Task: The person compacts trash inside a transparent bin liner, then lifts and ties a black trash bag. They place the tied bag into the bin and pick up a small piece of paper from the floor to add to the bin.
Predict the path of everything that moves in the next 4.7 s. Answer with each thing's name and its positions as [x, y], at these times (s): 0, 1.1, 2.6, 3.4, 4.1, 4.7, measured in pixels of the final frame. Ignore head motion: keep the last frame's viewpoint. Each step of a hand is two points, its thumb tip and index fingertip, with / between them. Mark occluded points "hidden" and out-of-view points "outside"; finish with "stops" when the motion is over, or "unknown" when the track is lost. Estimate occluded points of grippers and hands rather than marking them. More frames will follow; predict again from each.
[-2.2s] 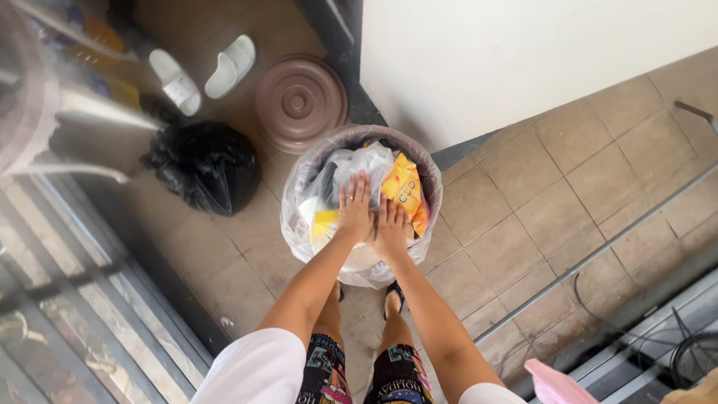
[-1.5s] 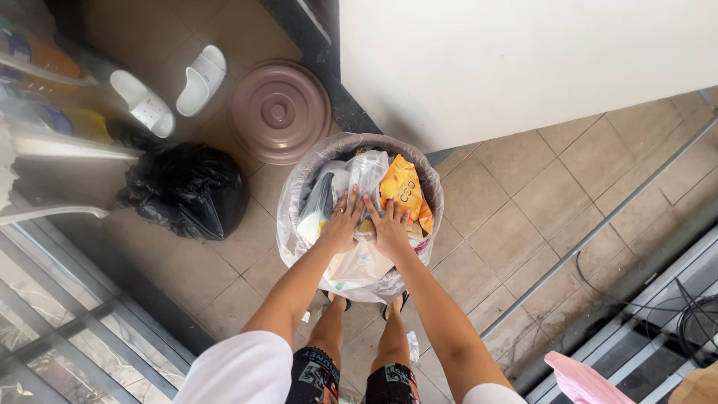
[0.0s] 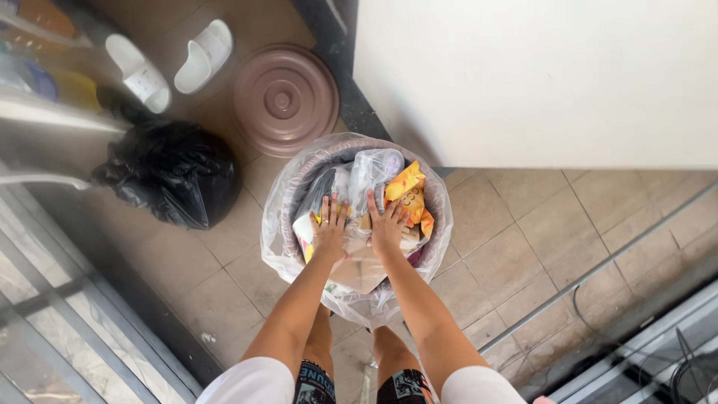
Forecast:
transparent bin liner filled with trash: [357, 229] [359, 227] [349, 220] [338, 193] [339, 188] [343, 190]
left hand: [348, 258]/[344, 200] [348, 244]/[343, 198] [357, 211]/[372, 182] [350, 195]/[361, 158] [348, 188]/[362, 161] [261, 175]/[231, 167]
right hand: [370, 240]/[371, 191] [370, 228]/[364, 192] [369, 218]/[373, 191] [353, 217]/[356, 197] [412, 211]/[411, 210] [427, 217]/[425, 224]

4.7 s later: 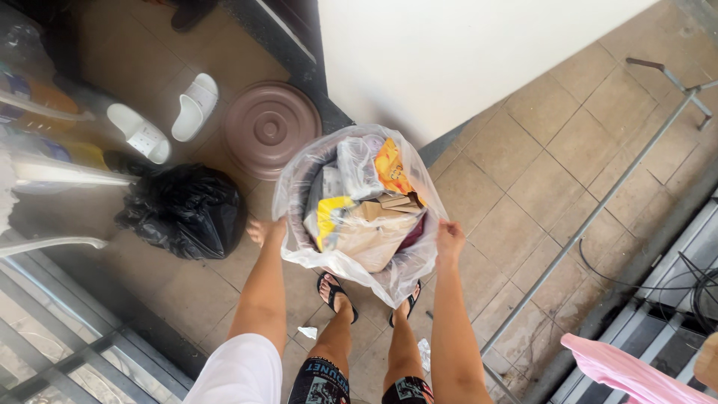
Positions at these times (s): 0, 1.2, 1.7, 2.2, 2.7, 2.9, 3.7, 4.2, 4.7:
transparent bin liner filled with trash: [359, 211] [343, 197] [347, 191] [351, 184] [338, 196] [340, 195] [354, 193] [354, 192] [357, 179]
left hand: [281, 216]/[253, 216] [265, 188]/[266, 186] [284, 190]/[266, 200] [302, 100]/[293, 87] [302, 106]/[287, 79] [293, 93]/[286, 69] [328, 97]/[321, 100] [337, 93]/[342, 97] [334, 75]/[340, 78]
right hand: [442, 216]/[441, 223] [432, 187]/[427, 198] [434, 170]/[425, 181] [442, 237]/[440, 241] [359, 267]/[347, 278] [362, 279]/[366, 282] [395, 255]/[389, 254] [407, 257]/[405, 249] [415, 237]/[415, 235]

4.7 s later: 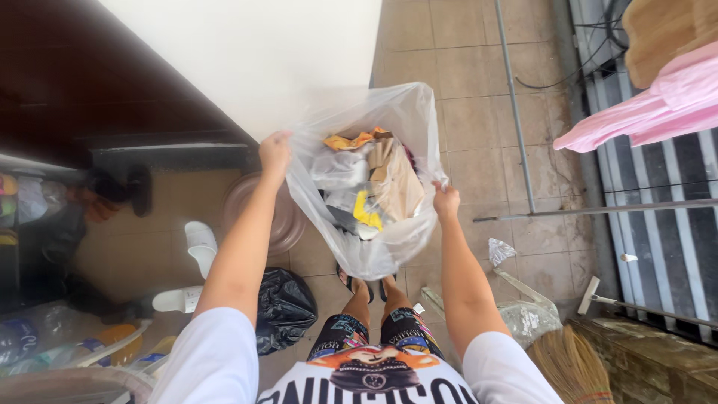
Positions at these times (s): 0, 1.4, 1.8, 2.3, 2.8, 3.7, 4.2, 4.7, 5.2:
transparent bin liner filled with trash: [362, 182] [366, 173] [356, 169] [390, 166] stops
black trash bag: [280, 311] [280, 311] [280, 311] [280, 311] [280, 311] [266, 313] [270, 312] [263, 318] [267, 314]
left hand: [286, 135]/[291, 133] [349, 219]/[350, 218] [369, 197]/[334, 193] [318, 305]/[304, 301] [283, 335]/[258, 337] [290, 330]/[289, 327] [278, 329]/[297, 325] [279, 336]/[283, 333] [294, 358]/[294, 347]
right hand: [434, 178]/[434, 177] [424, 175]/[434, 175] [385, 165]/[387, 152] [297, 259]/[295, 251] [295, 306]/[295, 305] [278, 310]/[275, 289] [297, 314]/[302, 319] [275, 305]/[284, 306] [298, 323]/[281, 300]

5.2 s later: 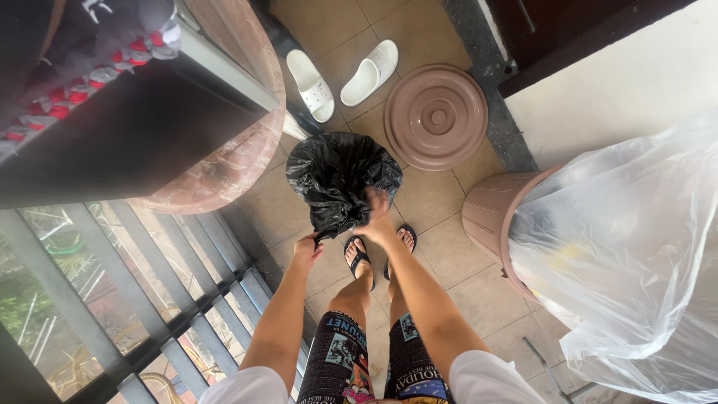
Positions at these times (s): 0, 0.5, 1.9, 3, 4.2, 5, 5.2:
black trash bag: [342, 180] [344, 176] [399, 225] outside outside outside outside
left hand: [314, 236]/[322, 227] [338, 210]/[333, 206] [376, 247]/[376, 235] outside outside outside outside
right hand: [357, 224]/[372, 191] [341, 232]/[354, 205] [359, 244]/[362, 236] outside outside outside outside

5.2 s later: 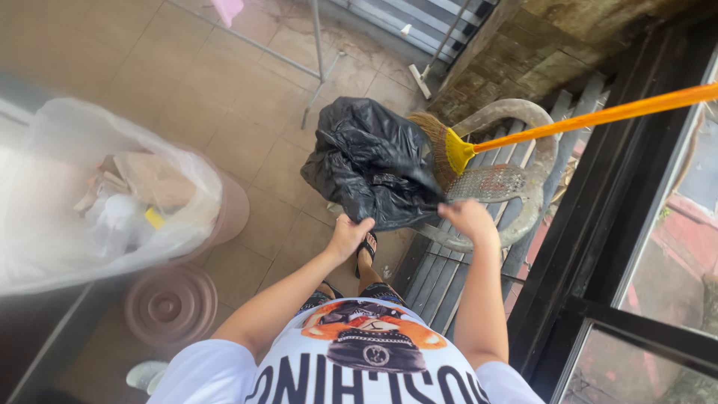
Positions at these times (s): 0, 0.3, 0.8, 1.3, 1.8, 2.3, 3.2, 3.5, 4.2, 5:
black trash bag: [372, 164] [363, 161] [365, 190] [367, 199] [404, 204] [412, 211] [341, 196] [337, 201] [343, 203] [346, 206]
left hand: [371, 221]/[373, 222] [372, 225]/[365, 238] [405, 215]/[399, 227] [424, 218]/[425, 215] [353, 162]/[342, 146] [362, 164]/[356, 157] [294, 259]/[278, 190] [348, 244]/[299, 201] [357, 214]/[330, 174] [331, 252]/[298, 191]
right hand: [440, 208]/[450, 210] [409, 171]/[415, 171] [442, 190]/[443, 194] [444, 225]/[451, 227] [482, 257]/[488, 253] [483, 268]/[493, 263] [388, 181]/[377, 170] [372, 186]/[364, 175] [362, 231]/[399, 171] [361, 194]/[357, 178]

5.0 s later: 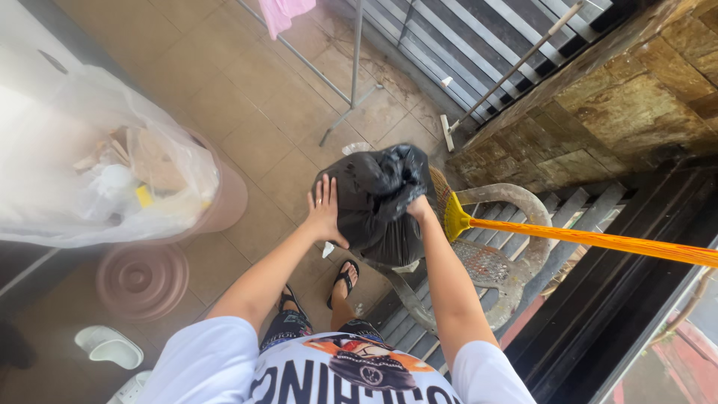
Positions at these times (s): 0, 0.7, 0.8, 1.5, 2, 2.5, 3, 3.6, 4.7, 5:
black trash bag: [372, 205] [371, 215] [370, 212] [369, 220] [384, 223] [389, 229] [372, 220] [370, 218] [358, 206] [352, 205]
left hand: [347, 248]/[330, 179] [390, 230]/[373, 194] [388, 227]/[375, 194] [371, 207]/[373, 190] [371, 231]/[390, 228] [379, 231]/[403, 204] [364, 218]/[355, 215] [358, 238]/[359, 245] [371, 245]/[384, 212] [367, 236]/[373, 221]
right hand: [389, 198]/[390, 180] [382, 227]/[370, 206] [383, 233]/[378, 199] [363, 220]/[366, 206] [383, 221]/[380, 208] [390, 238]/[384, 222] [401, 243]/[383, 259] [378, 224]/[350, 226] [371, 243]/[378, 237] [374, 238]/[379, 228]

